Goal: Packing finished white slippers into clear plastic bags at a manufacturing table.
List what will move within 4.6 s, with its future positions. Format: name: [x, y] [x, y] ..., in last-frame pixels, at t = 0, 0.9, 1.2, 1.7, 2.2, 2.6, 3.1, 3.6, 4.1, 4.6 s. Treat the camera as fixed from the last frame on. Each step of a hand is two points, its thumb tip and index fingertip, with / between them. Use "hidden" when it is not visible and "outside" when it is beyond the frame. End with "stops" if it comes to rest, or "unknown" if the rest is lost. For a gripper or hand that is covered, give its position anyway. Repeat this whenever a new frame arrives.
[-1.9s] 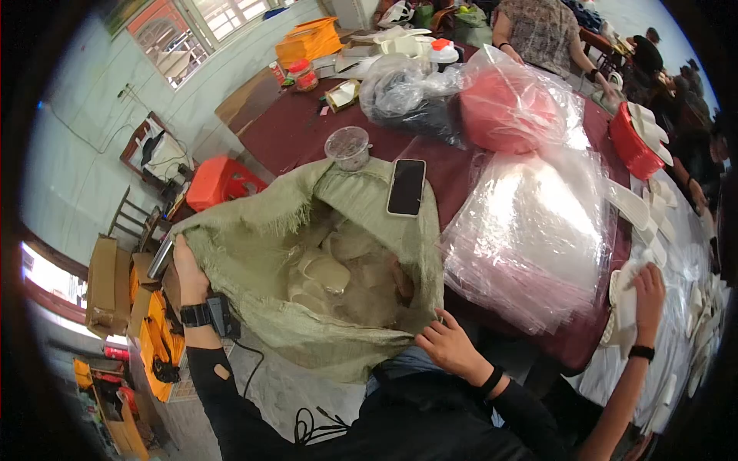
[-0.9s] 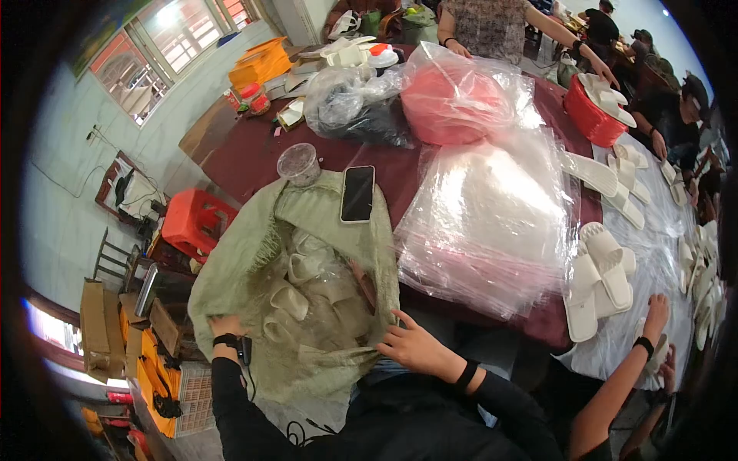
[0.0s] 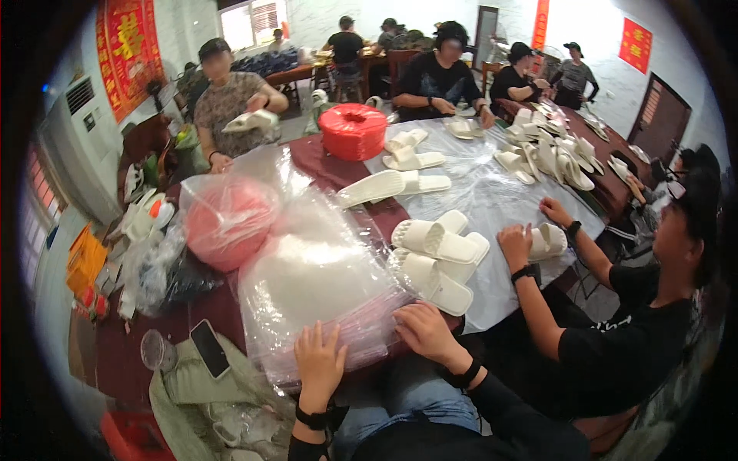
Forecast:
pair of white slippers: [436, 262] [436, 262] [436, 262] [436, 262] [436, 262] [436, 262] [436, 262] [424, 256] [421, 255] [439, 285]
left hand: [345, 350]/[336, 329] [331, 342]/[344, 336] [323, 337]/[339, 337] [396, 380]/[396, 361] [420, 375]/[418, 364] [336, 346]/[329, 329] unknown
right hand: [399, 331]/[397, 316] [350, 435]/[332, 417] [341, 430]/[326, 415] [350, 334]/[348, 336] [359, 322]/[361, 313] [451, 295]/[459, 280] [432, 279]/[442, 253] [418, 266]/[417, 252] [413, 256]/[412, 253] [444, 301]/[445, 284]

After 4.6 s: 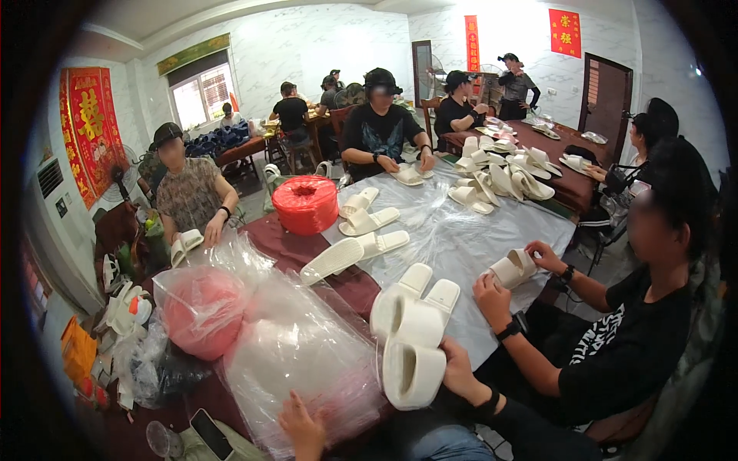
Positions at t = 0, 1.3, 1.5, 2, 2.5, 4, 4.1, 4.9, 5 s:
pair of white slippers: [408, 348] [370, 413] [370, 412] [379, 398] [388, 407] [361, 377] [359, 376] stops
clear plastic bag: [300, 363] [301, 361] [302, 363] [297, 364] [315, 361] [338, 375] [338, 374] [347, 375] [347, 375]
left hand: [323, 413]/[293, 394] [296, 405]/[288, 383] [301, 407]/[292, 385] [335, 400]/[322, 375] [347, 412]/[331, 390] [360, 430]/[327, 412] [347, 422]/[313, 407] [355, 423]/[357, 416] [355, 423]/[360, 418]
right hand: [421, 358]/[419, 342] [386, 415]/[379, 408] [381, 413]/[375, 406] [394, 409]/[392, 401] [391, 419]/[389, 409] [366, 387]/[375, 387] [364, 389]/[373, 389] [353, 385]/[360, 378] [353, 381]/[360, 376]

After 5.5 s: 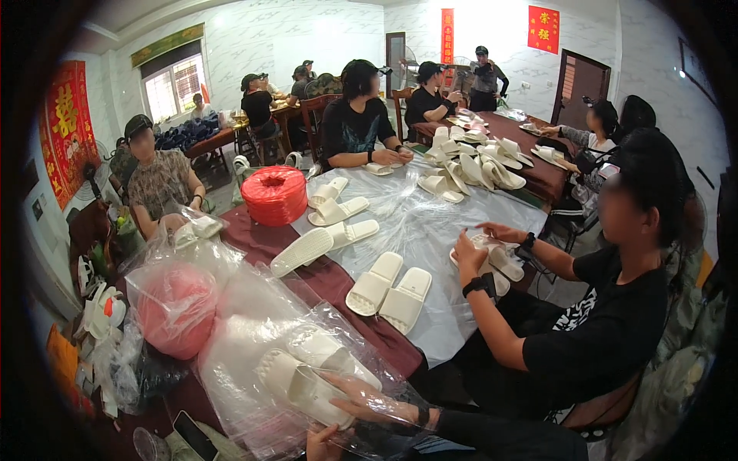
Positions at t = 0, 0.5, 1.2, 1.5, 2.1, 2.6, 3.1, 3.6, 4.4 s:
left hand: [339, 427]/[335, 416] [327, 424]/[342, 416] [326, 427]/[336, 413] [307, 428]/[316, 418] [333, 429]/[337, 412] [333, 426]/[340, 418] [335, 430]/[330, 412] [335, 430]/[331, 413] [349, 428]/[345, 411]
right hand: [332, 402]/[325, 375] [338, 417]/[324, 392] [362, 402]/[342, 386] [362, 390]/[352, 371] [366, 403]/[357, 384] [439, 380]/[421, 376] [399, 373]/[394, 383] [385, 385]/[376, 399] [379, 393]/[366, 387]

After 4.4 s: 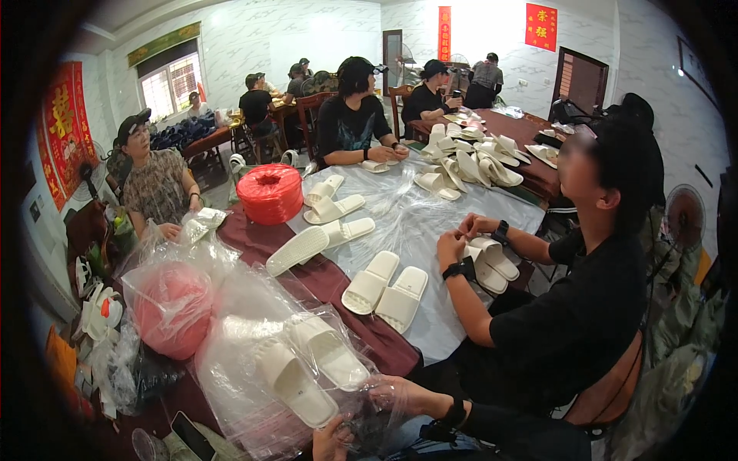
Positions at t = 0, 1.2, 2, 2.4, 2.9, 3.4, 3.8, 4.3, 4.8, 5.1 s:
pair of white slippers: [311, 368] [305, 368] [293, 378] [294, 378] [278, 392] outside outside outside outside outside
clear plastic bag: [314, 371] [298, 370] [292, 376] [296, 374] [264, 397] outside outside outside outside outside
left hand: [345, 428]/[342, 411] [361, 427]/[361, 410] [340, 418]/[354, 412] [341, 419]/[348, 410] [354, 413]/[353, 400] outside outside outside outside outside/[251, 460]
right hand: [375, 393]/[362, 387] [361, 415]/[348, 393] [360, 427]/[331, 408] [345, 429]/[331, 406] [365, 430]/[340, 406] [346, 449]/[312, 434] [347, 432]/[323, 417] [345, 425]/[325, 407] [363, 379]/[351, 360] [376, 342]/[374, 322]

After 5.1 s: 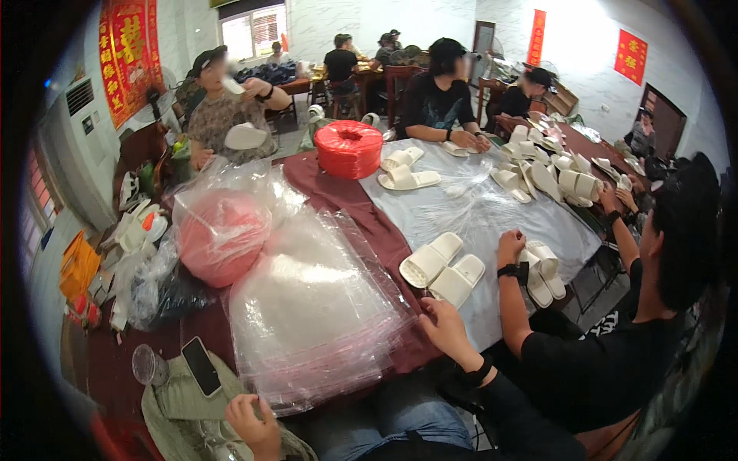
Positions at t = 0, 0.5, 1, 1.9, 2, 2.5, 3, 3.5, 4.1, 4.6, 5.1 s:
pair of white slippers: [443, 271] [443, 271] [442, 270] [450, 280] [456, 278] [452, 285] [372, 355] [380, 387] [391, 398] stops
left hand: [263, 407]/[256, 405] [301, 388]/[288, 363] [307, 382]/[293, 361] [314, 384]/[301, 361] [317, 384]/[303, 362] [314, 385]/[300, 362] [301, 381]/[294, 360] [290, 375]/[284, 357] [252, 359]/[256, 331] [264, 350]/[278, 325] [277, 356]/[291, 331]
right hand: [422, 317]/[427, 297] [431, 286]/[442, 271] [426, 276]/[440, 261] [443, 278]/[444, 285] [454, 275]/[453, 281] [452, 298]/[455, 294] [391, 351]/[381, 352] [395, 379]/[389, 384] [393, 384]/[391, 393] stops

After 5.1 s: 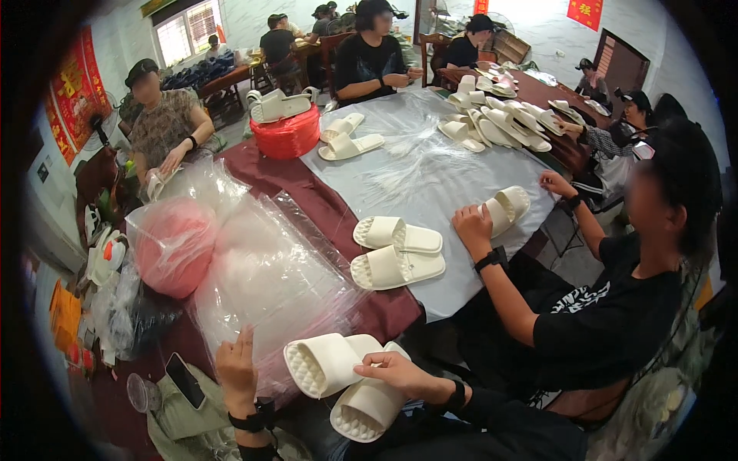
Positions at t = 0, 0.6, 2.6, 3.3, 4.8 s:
pair of white slippers: [349, 384] [375, 360] [378, 349] [392, 336] [357, 323]
clear plastic bag: [274, 295] [263, 305] [266, 304] [264, 303] [269, 310]
left hand: [243, 355]/[248, 327] [289, 358]/[292, 332] [294, 334]/[291, 321] [273, 328]/[280, 321] [354, 367]/[340, 332]
right hand: [356, 368]/[359, 379] [381, 348]/[381, 357] [378, 344]/[382, 352] [392, 333]/[398, 342] [378, 326]/[352, 336]

